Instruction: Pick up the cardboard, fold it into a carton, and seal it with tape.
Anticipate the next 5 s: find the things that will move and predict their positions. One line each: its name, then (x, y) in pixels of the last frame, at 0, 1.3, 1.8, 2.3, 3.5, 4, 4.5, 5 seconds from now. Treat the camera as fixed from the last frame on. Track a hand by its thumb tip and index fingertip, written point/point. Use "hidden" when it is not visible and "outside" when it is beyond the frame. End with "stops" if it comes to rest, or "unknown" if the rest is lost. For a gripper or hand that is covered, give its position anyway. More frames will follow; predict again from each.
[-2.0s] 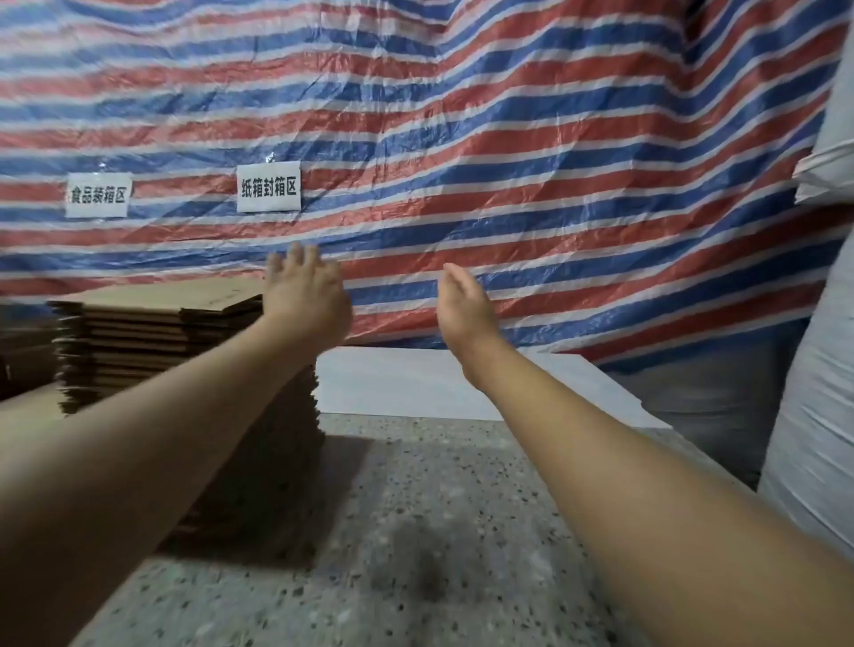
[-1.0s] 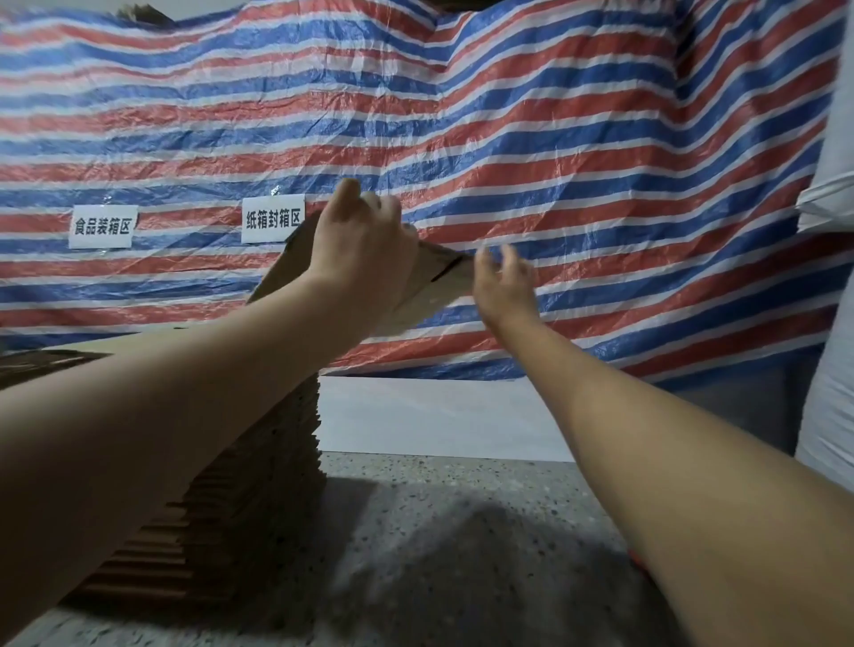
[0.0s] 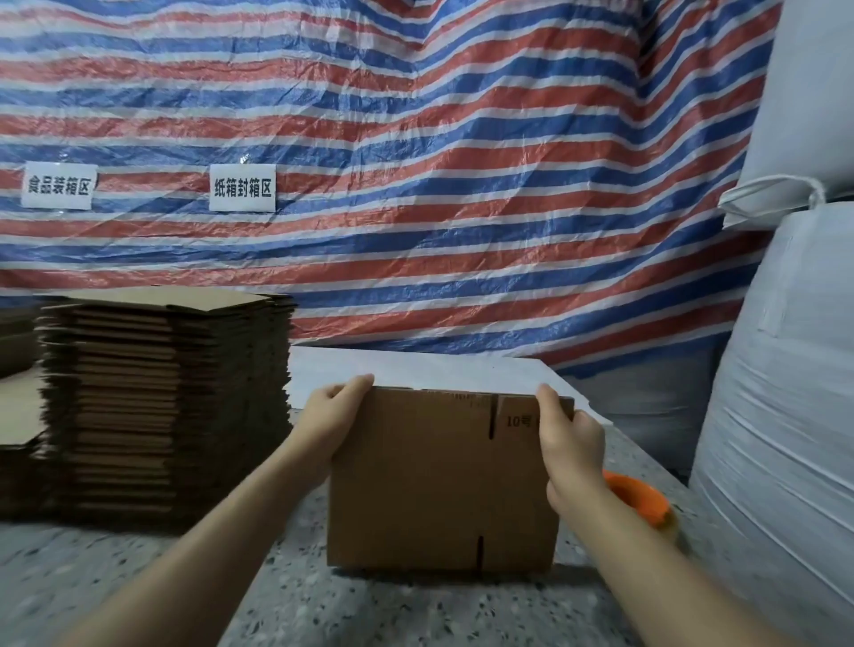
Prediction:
small brown cardboard carton: (444, 480) (460, 499) (451, 485) (452, 493) (448, 492) (448, 498) (445, 501) (449, 507)
left hand: (374, 372)/(377, 400) (365, 375)/(396, 388) (368, 387)/(414, 418) (406, 417)/(404, 419) (368, 388)/(407, 420) (397, 421)/(397, 413) (391, 422)/(396, 404) (396, 419)/(404, 417)
right hand: (545, 384)/(533, 419) (530, 387)/(508, 425) (530, 387)/(498, 416) (526, 446)/(515, 436) (531, 404)/(500, 420) (505, 427)/(508, 420) (500, 431)/(493, 407) (505, 432)/(492, 429)

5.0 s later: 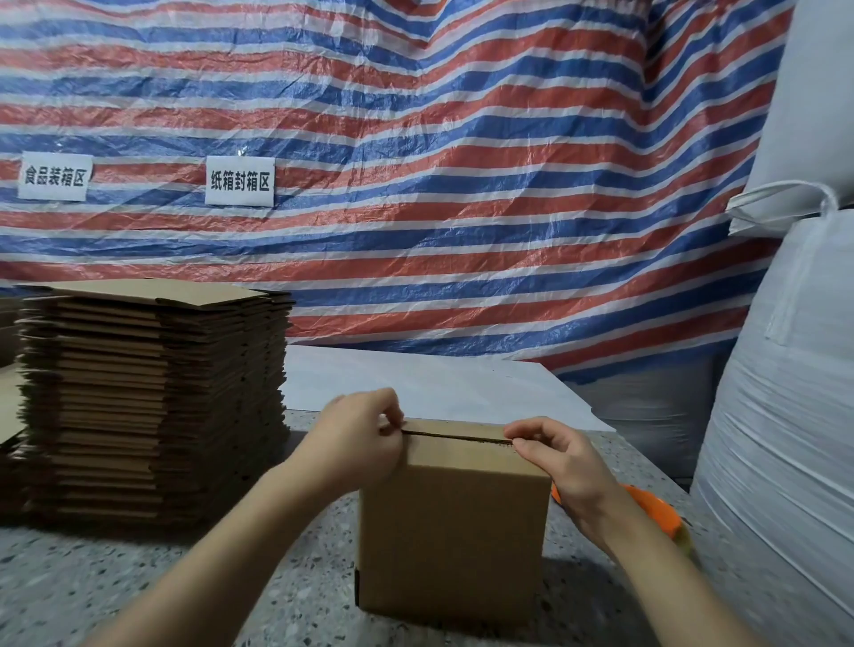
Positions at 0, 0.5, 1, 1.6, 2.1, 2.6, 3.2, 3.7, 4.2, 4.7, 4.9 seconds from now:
small brown cardboard carton: (454, 523) (452, 528) (453, 523) (452, 524) (453, 524) (456, 516) (454, 505) (456, 511) stops
orange and blue tape dispenser: (645, 522) (645, 522) (645, 522) (610, 505) (519, 324) (415, 328) hidden hidden hidden (183, 354) hidden
left hand: (396, 423)/(405, 422) (467, 438)/(473, 428) (468, 436)/(474, 428) (467, 438)/(474, 428) (467, 437)/(476, 426) (450, 435)/(475, 436) (400, 357)/(421, 386) (421, 366)/(431, 375) (372, 383)/(381, 387) (361, 405)/(356, 435) (361, 412)/(355, 444)
right hand: (511, 439)/(499, 437) (545, 376)/(537, 391) (555, 414)/(563, 428) (575, 501)/(604, 512) (490, 304)/(518, 315) (460, 325)/(477, 355) (467, 333)/(482, 367) (469, 333)/(482, 368) (477, 344)/(500, 376) (434, 369)/(478, 379) (434, 372)/(477, 381)

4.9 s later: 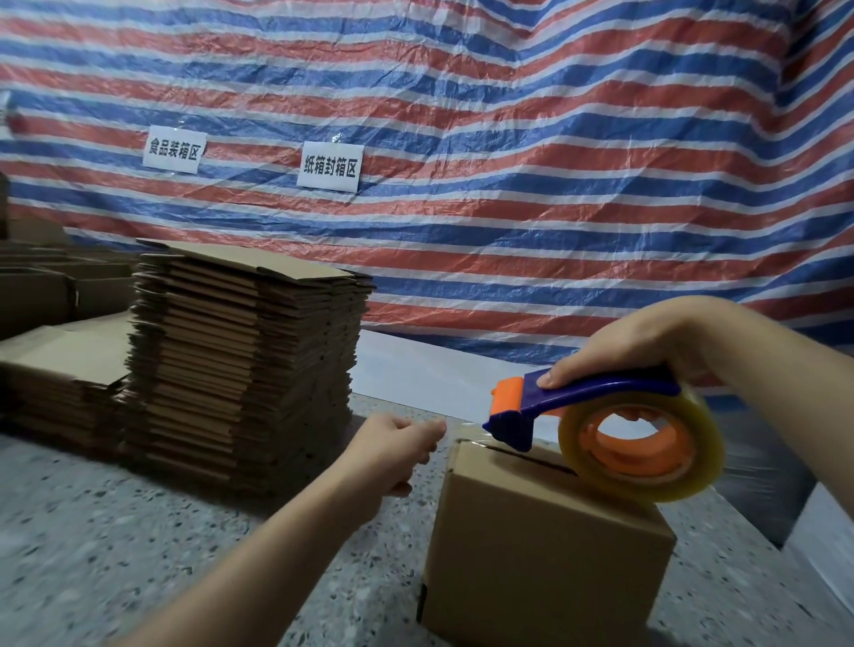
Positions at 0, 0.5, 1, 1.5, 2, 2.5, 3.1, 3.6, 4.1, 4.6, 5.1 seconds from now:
orange and blue tape dispenser: (623, 430) (619, 432) (619, 433) (621, 434) (704, 445) (755, 490) outside outside (809, 624) (753, 605) (778, 627)
left hand: (444, 415)/(435, 448) (456, 432)/(440, 472) (416, 431)/(431, 442) (480, 452)/(474, 402) (493, 455)/(485, 416) (564, 469)/(545, 404) (596, 517)/(571, 439) (697, 577)/(655, 477) (697, 573)/(671, 478) (706, 578)/(671, 497) (670, 573)/(664, 468)
right hand: (538, 387)/(578, 403) (532, 390)/(574, 406) (528, 392)/(568, 406) (530, 389)/(571, 405) (608, 403)/(652, 425) (648, 440)/(686, 460) (749, 485)/(795, 517) (755, 480)/(784, 512) (717, 606)/(759, 583) (672, 565)/(730, 598) (687, 520)/(626, 481)

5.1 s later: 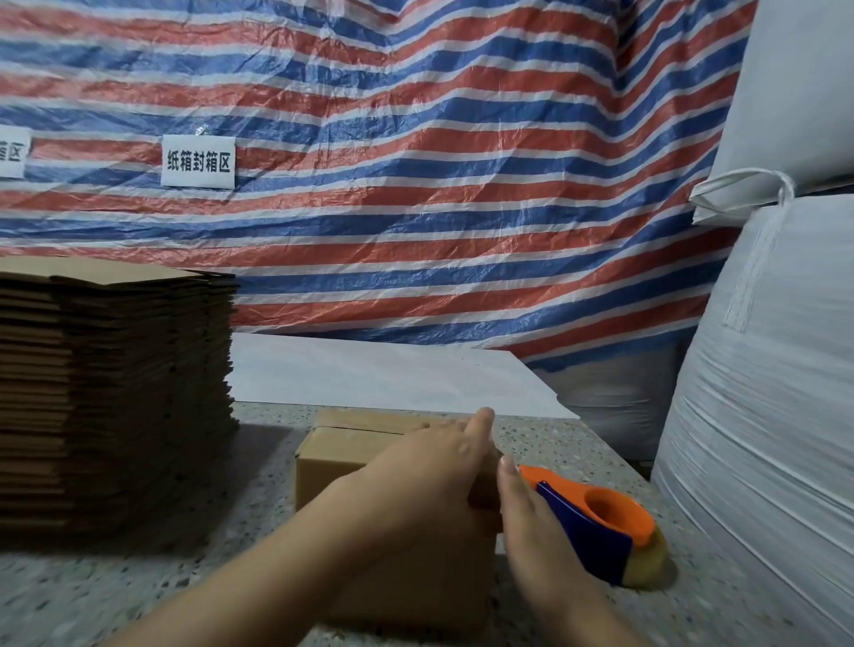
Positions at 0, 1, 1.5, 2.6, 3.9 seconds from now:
small brown cardboard carton: (396, 520) (389, 519) (363, 502) (328, 375) (317, 363)
small brown cardboard carton: (77, 269) (77, 269) (77, 269) (77, 269) (57, 283)
left hand: (501, 505)/(498, 415) (318, 466)/(307, 415) (319, 428)/(324, 441) (287, 360)/(290, 366) (173, 265)/(122, 235)
right hand: (503, 455)/(474, 434) (458, 481)/(473, 435) (442, 432)/(423, 474) (357, 372)/(357, 378) (406, 288)/(409, 312)

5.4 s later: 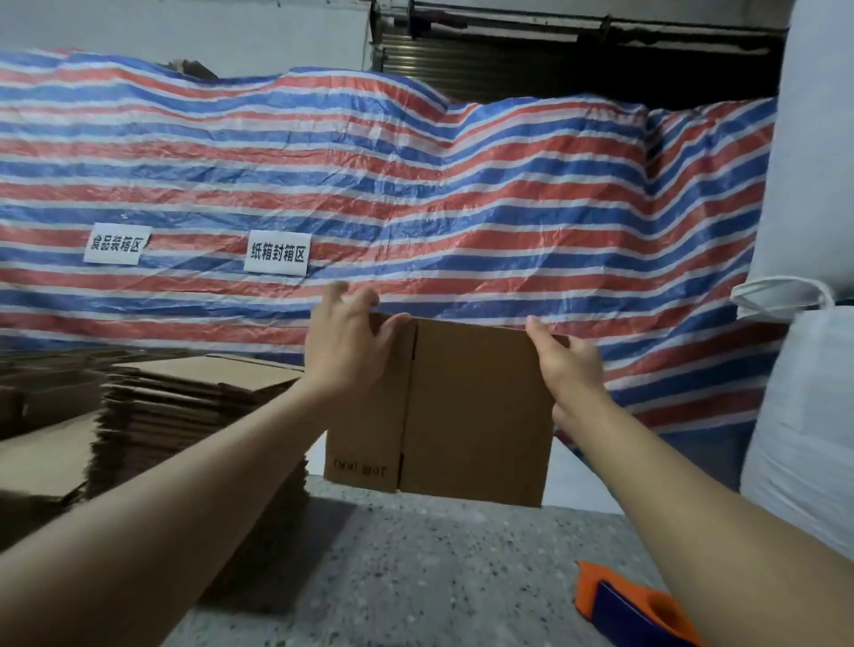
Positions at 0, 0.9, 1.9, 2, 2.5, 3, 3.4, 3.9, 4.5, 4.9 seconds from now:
small brown cardboard carton: (440, 411) (456, 561) (472, 597) (472, 596) (478, 603) (478, 602) (479, 602) (476, 614) (476, 617) (474, 625)
left hand: (402, 315)/(375, 302) (401, 446)/(372, 461) (406, 475)/(429, 496) (407, 474)/(430, 499) (433, 503)/(437, 490) (422, 506)/(439, 519) (393, 481)/(436, 503) (416, 510)/(414, 505) (419, 512)/(418, 467) (422, 507)/(435, 514)
right hand: (534, 311)/(529, 334) (532, 466)/(519, 475) (582, 494)/(519, 503) (581, 498)/(525, 502) (562, 513)/(522, 537) (563, 516)/(520, 529) (543, 529)/(526, 548) (558, 512)/(525, 519) (539, 529)/(529, 504) (538, 529)/(533, 535)

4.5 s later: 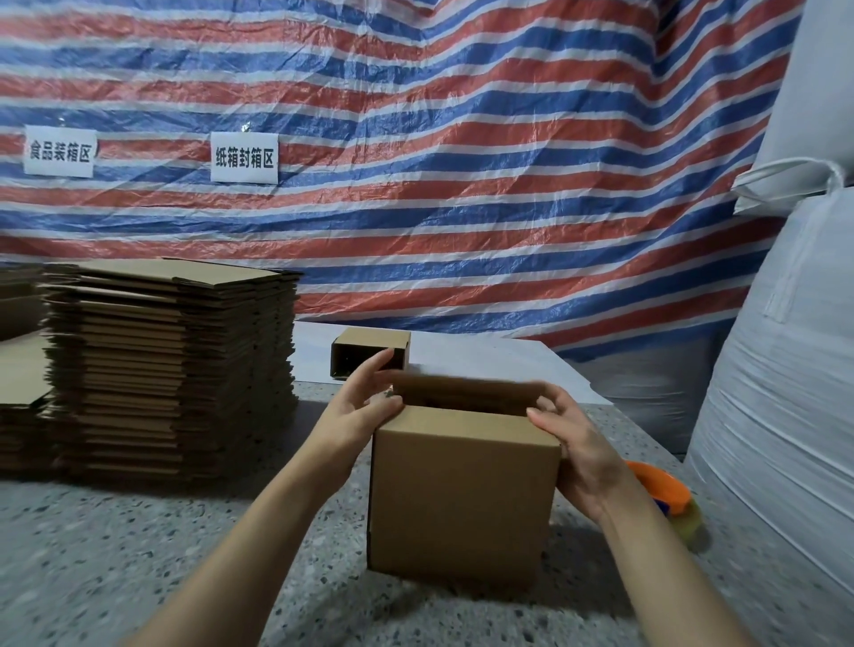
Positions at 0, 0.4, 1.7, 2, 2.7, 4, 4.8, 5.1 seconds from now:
orange and blue tape dispenser: (654, 500) (654, 500) (617, 427) (563, 322) (497, 355) (487, 369) stops
left hand: (403, 395)/(401, 353) (406, 390)/(419, 395) (515, 412)/(520, 399) (458, 352)/(480, 367) (416, 341)/(421, 358) (375, 394)/(371, 413) (387, 403)/(370, 448) (389, 387)/(369, 368)
right hand: (524, 405)/(515, 383) (523, 406)/(518, 411) (590, 411)/(613, 438) (562, 264)/(545, 306) (474, 307)/(491, 345) (440, 346)/(482, 357) (435, 350)/(474, 361) (435, 351)/(480, 363)

